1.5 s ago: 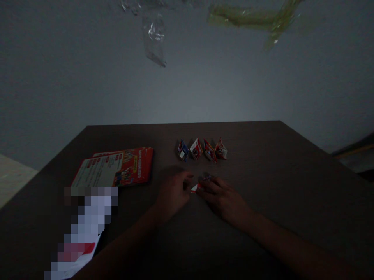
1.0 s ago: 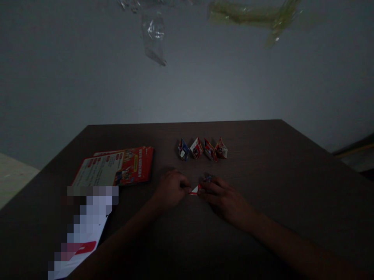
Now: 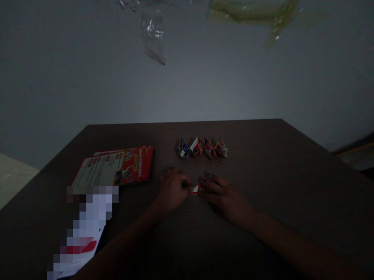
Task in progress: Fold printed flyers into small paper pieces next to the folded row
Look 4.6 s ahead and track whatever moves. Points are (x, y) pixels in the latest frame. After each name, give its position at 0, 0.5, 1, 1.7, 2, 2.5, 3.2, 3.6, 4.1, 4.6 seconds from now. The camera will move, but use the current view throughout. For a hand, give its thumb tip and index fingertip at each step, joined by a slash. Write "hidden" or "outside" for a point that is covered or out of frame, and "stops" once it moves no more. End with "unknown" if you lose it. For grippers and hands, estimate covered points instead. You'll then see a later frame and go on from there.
folded red printed flyer: (200, 186) (201, 186) (201, 186) (202, 185) (201, 185) (206, 183) (206, 178) (207, 178) stops
left hand: (191, 187)/(192, 186) (194, 185)/(194, 184) (196, 183)/(196, 182) (196, 178)/(194, 175) (197, 184)/(196, 182) (192, 183)/(201, 177) (195, 186)/(210, 179) (196, 187)/(209, 180) (196, 186)/(211, 180) (196, 188)/(214, 185)
right hand: (209, 200)/(197, 194) (209, 200)/(196, 194) (209, 200)/(196, 195) (211, 199)/(197, 194) (209, 197)/(199, 190) (226, 177)/(219, 170) (223, 181)/(215, 173) (225, 180)/(216, 172) (223, 174)/(222, 173) (217, 183)/(215, 168)

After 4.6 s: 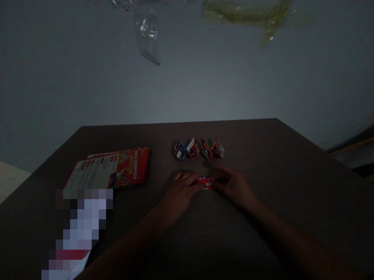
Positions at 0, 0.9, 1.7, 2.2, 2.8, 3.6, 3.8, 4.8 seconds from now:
right hand: (213, 184)/(211, 169) (213, 187)/(208, 184) (215, 194)/(204, 184) (217, 185)/(212, 175) (217, 187)/(212, 176) (211, 180)/(212, 175) (208, 178)/(210, 175) (219, 189)/(217, 184)

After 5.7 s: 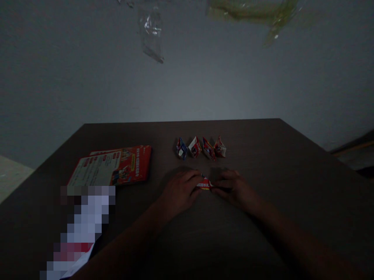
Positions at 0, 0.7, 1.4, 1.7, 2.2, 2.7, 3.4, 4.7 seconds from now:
right hand: (215, 190)/(209, 186) (212, 190)/(208, 188) (212, 188)/(209, 185) (212, 187)/(207, 183) (212, 186)/(208, 182) (211, 185)/(208, 182) (209, 185)/(209, 179) (208, 183)/(208, 174)

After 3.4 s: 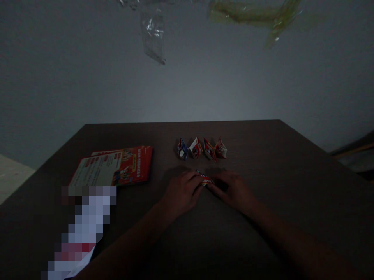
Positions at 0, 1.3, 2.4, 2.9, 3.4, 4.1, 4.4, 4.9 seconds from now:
folded red printed flyer: (205, 180) (207, 177) (206, 183) (207, 183) (216, 176) (219, 184) (219, 184) (210, 170)
left hand: (202, 186)/(206, 182) (202, 187)/(208, 180) (200, 184)/(206, 172) (202, 185)/(207, 170) (205, 181)/(207, 172) (208, 183)/(210, 179) (205, 180)/(208, 180) (196, 170)/(199, 174)
right hand: (210, 186)/(210, 181) (209, 184)/(209, 175) (214, 180)/(209, 165) (213, 182)/(207, 167) (220, 175)/(230, 174) (219, 185)/(212, 192) (220, 184)/(209, 188) (233, 193)/(220, 167)

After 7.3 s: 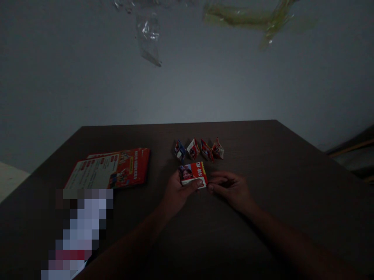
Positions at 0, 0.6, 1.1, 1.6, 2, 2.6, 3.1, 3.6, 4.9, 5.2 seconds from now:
folded red printed flyer: (193, 175) (195, 177) (196, 175) (198, 179) (200, 181) (200, 185) (202, 189) (206, 194) (209, 200) (208, 199)
left hand: (202, 180)/(196, 172) (205, 182)/(197, 172) (205, 180)/(198, 174) (205, 183)/(202, 187) (208, 185)/(204, 188) (209, 189)/(204, 193) (209, 189)/(204, 194) (210, 189)/(205, 200) (215, 196)/(208, 208) (214, 196)/(206, 208)
right hand: (209, 188)/(210, 177) (205, 190)/(205, 179) (206, 189)/(205, 177) (206, 187)/(206, 188) (209, 182)/(209, 183) (212, 181)/(212, 182) (211, 181)/(210, 183) (210, 183)/(207, 186) stops

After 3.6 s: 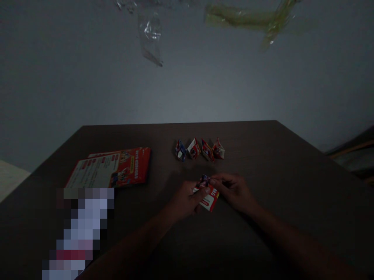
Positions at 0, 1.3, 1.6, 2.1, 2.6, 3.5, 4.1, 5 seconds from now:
folded red printed flyer: (207, 194) (210, 200) (209, 199) (209, 198) (206, 190) (211, 202) stops
left hand: (211, 189)/(205, 199) (216, 196)/(209, 208) (215, 196)/(207, 208) (214, 196)/(208, 205) (209, 185)/(209, 190) (215, 200)/(212, 206) (216, 201)/(216, 203) (215, 196)/(217, 202)
right hand: (211, 182)/(208, 186) (208, 185)/(206, 190) (209, 184)/(206, 188) (212, 182)/(209, 186) (215, 178)/(214, 181) (209, 189)/(205, 189) stops

